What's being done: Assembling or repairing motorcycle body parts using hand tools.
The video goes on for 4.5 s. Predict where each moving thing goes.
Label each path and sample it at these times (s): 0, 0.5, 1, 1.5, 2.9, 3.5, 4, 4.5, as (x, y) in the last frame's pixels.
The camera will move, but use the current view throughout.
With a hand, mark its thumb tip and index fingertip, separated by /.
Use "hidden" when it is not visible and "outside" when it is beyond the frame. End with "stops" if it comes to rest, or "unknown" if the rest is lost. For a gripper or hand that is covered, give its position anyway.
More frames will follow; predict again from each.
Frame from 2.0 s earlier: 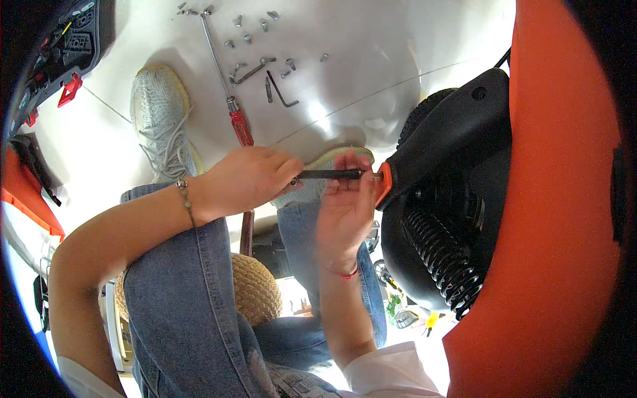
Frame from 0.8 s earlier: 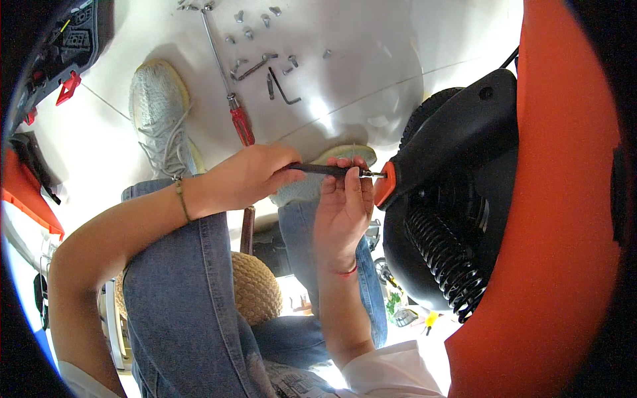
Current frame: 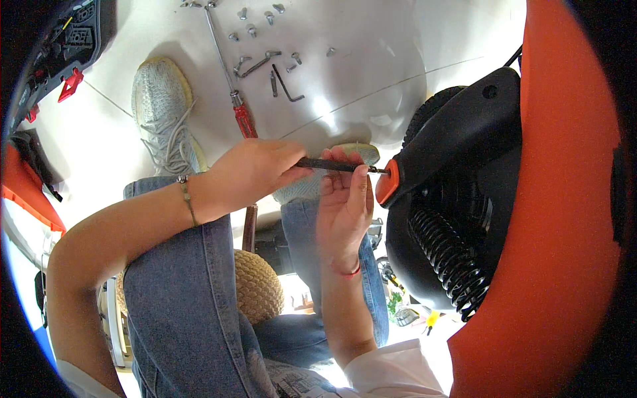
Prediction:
left hand: (306, 178)/(293, 167) (304, 157)/(296, 185) (302, 187)/(294, 171) (302, 189)/(294, 171) (310, 163)/(305, 178) (312, 161)/(302, 180) (310, 166)/(300, 182) (306, 171)/(290, 171)
right hand: (364, 170)/(353, 153) (368, 174)/(353, 156) (367, 170)/(350, 150) (369, 170)/(351, 152) (354, 173)/(340, 160) (355, 169)/(345, 155) (358, 172)/(349, 162) (348, 171)/(349, 162)

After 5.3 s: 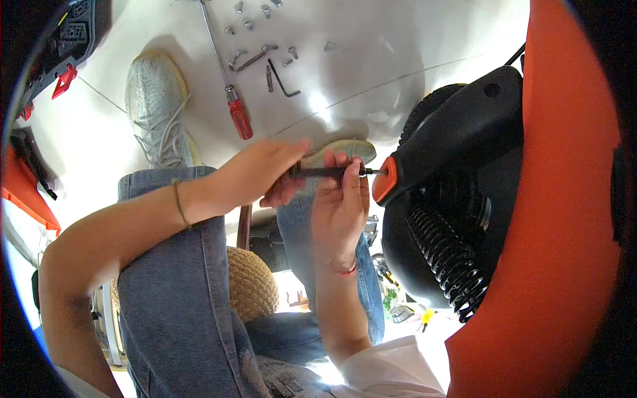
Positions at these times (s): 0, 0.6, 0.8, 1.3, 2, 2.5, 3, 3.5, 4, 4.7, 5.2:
black L-shaped socket screwdriver: (333, 173) (333, 167) (336, 160) (334, 173) (333, 175) (335, 174) (334, 179) (336, 169) stops
left hand: (309, 137)/(296, 178) (308, 162)/(292, 175) (309, 147)/(293, 188) (297, 188)/(288, 176) (301, 172)/(284, 184) (307, 179)/(287, 189) (303, 160)/(290, 198) (307, 167)/(292, 194) (299, 192)/(290, 172) (302, 179)/(289, 164) (308, 177)/(295, 180)
right hand: (351, 169)/(353, 153) (355, 168)/(352, 154) (356, 165)/(354, 150) (358, 172)/(352, 159) (365, 170)/(355, 154) (363, 171)/(356, 156) (366, 169)/(356, 155) (364, 169)/(359, 151) (359, 171)/(358, 155) (366, 167)/(358, 152) (363, 168)/(360, 153)

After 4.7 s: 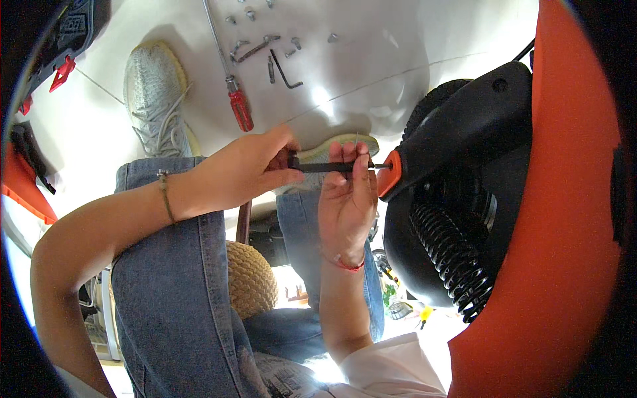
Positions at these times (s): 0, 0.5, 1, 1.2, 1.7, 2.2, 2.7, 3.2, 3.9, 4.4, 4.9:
left hand: (301, 172)/(289, 157) (309, 170)/(294, 173) (300, 136)/(288, 179) (307, 152)/(289, 162) (297, 166)/(292, 156) (300, 167)/(293, 153) (299, 145)/(289, 178) (294, 172)/(292, 153) (308, 164)/(299, 173) (303, 157)/(292, 184) (306, 170)/(286, 175)
right hand: (368, 160)/(360, 145) (365, 162)/(362, 146) (368, 158)/(363, 140) (369, 160)/(363, 143) (371, 158)/(361, 142) (370, 157)/(364, 140) (373, 158)/(364, 140) (370, 157)/(367, 141) (356, 163)/(357, 143) stops

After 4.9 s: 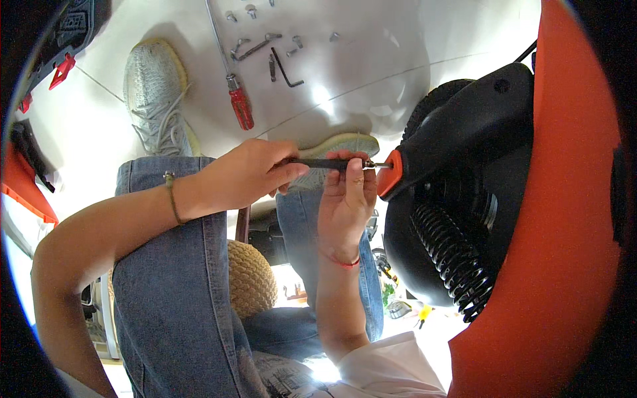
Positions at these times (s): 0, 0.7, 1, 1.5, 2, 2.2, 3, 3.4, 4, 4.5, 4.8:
black L-shaped socket screwdriver: (335, 164) (337, 164) (336, 162) (335, 169) (338, 162) (343, 164) (279, 78) (279, 78) (279, 78) (279, 78) (290, 75)
black plastic cover with orange reflector: (463, 124) (463, 124) (463, 124) (463, 124) (463, 124) (463, 124) (461, 123) (437, 110) (171, 54) (98, 69) (74, 89)
left hand: (308, 168)/(287, 173) (306, 160)/(295, 152) (308, 175)/(303, 155) (306, 179)/(307, 148) (327, 169)/(313, 177) (345, 148)/(333, 142) (413, 174)/(411, 135) (385, 162)/(390, 119) (187, 98)/(217, 60) (114, 109)/(155, 54) (98, 134)/(147, 60)
right hand: (353, 163)/(355, 151) (344, 161)/(351, 150) (347, 163)/(351, 150) (344, 162)/(351, 150) (350, 163)/(354, 148) (350, 162)/(355, 147) (341, 165)/(354, 139) (319, 151)/(315, 137) (298, 146)/(301, 139) (285, 105)/(292, 108) (283, 78)/(291, 87)

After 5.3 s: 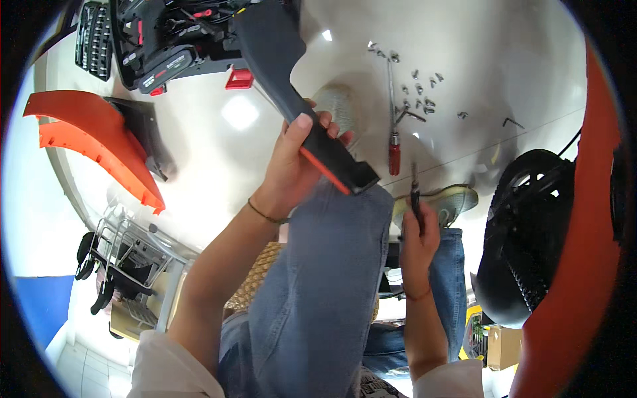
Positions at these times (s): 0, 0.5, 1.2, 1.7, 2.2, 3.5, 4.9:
black L-shaped socket screwdriver: (415, 199) (358, 223) (322, 216) (333, 204) (327, 229) (459, 261) (446, 253)
black plastic cover with orange reflector: (285, 90) (271, 109) (233, 138) (211, 148) (234, 141) (475, 121) (427, 117)
left hand: (303, 120)/(321, 102) (296, 145)/(299, 119) (291, 195)/(278, 158) (296, 207)/(279, 168) (294, 205)/(277, 169) (445, 205)/(472, 168) (406, 200)/(425, 165)
right hand: (407, 215)/(413, 202) (367, 243)/(371, 219) (367, 259)/(356, 234) (367, 230)/(363, 218) (361, 278)/(358, 248) (446, 290)/(420, 284) (446, 277)/(414, 275)

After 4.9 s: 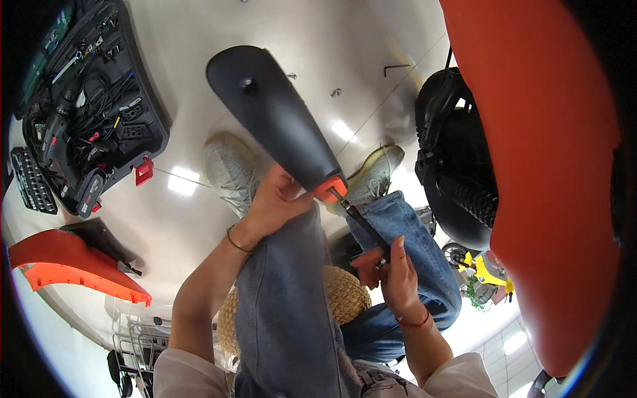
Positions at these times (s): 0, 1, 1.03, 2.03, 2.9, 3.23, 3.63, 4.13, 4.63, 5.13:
black L-shaped socket screwdriver: (364, 226) (309, 281) (308, 282) (365, 293) (353, 307) (357, 298) (360, 293) (357, 282) (366, 219) (361, 205)
black plastic cover with orange reflector: (280, 123) (175, 228) (174, 234) (243, 304) (239, 286) (245, 288) (255, 278) (279, 243) (378, 176) (389, 121)
left hand: (311, 198)/(309, 161) (209, 249)/(214, 225) (207, 261)/(214, 230) (232, 300)/(245, 301) (242, 277)/(246, 283) (249, 277)/(251, 284) (263, 263)/(259, 271) (315, 239)/(302, 237) (371, 190)/(372, 189) (406, 177)/(403, 152)
right hand: (388, 243)/(360, 255) (325, 296)/(326, 275) (321, 298)/(322, 278) (360, 304)/(364, 280) (353, 327)/(362, 299) (384, 275)/(360, 280) (355, 307)/(357, 289) (355, 296)/(352, 280) (352, 236)/(347, 228) (359, 212)/(351, 203)

